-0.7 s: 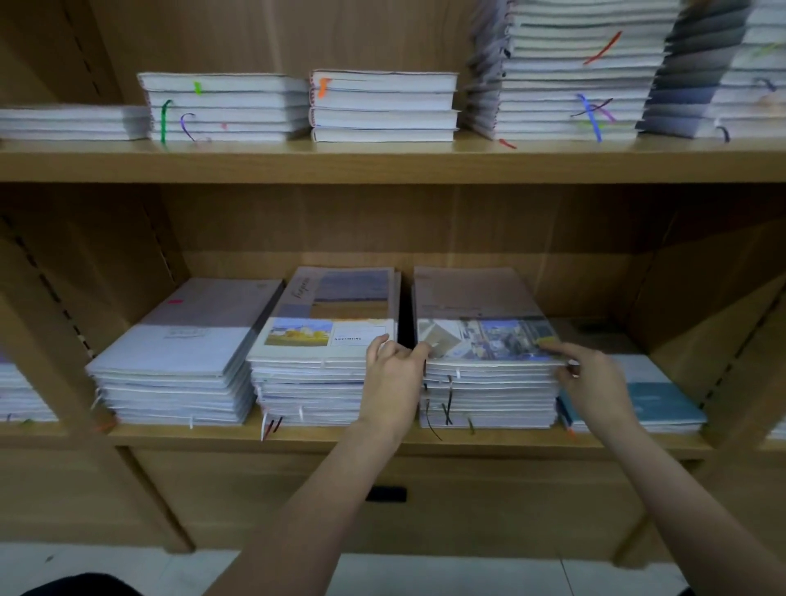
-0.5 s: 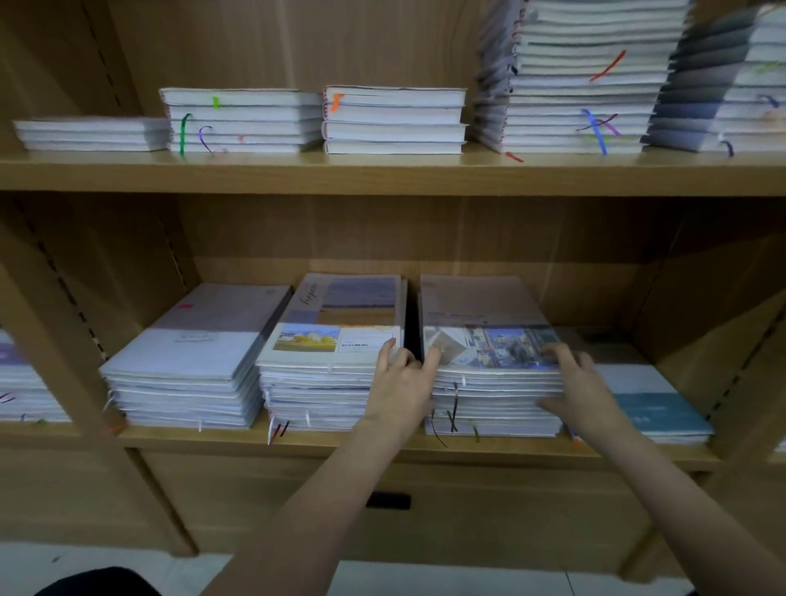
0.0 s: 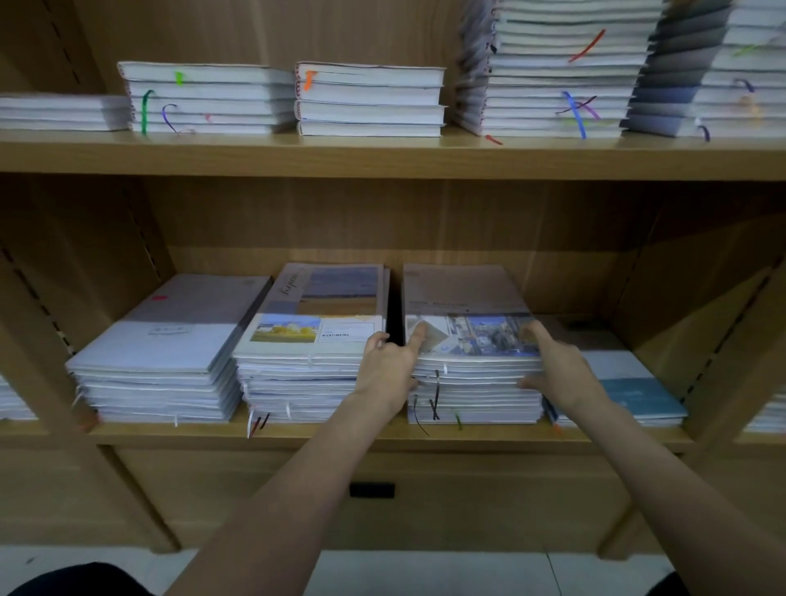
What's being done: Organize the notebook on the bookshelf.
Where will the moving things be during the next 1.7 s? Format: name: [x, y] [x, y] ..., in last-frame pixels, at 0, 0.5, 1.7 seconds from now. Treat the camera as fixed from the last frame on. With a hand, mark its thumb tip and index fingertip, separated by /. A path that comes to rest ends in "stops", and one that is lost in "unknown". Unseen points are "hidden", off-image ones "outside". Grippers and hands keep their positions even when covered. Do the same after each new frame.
left hand: [416, 370]/[419, 311] [412, 398]/[411, 333] [425, 420]/[408, 384]
right hand: [516, 384]/[520, 338] [513, 384]/[533, 320] [519, 395]/[527, 400]

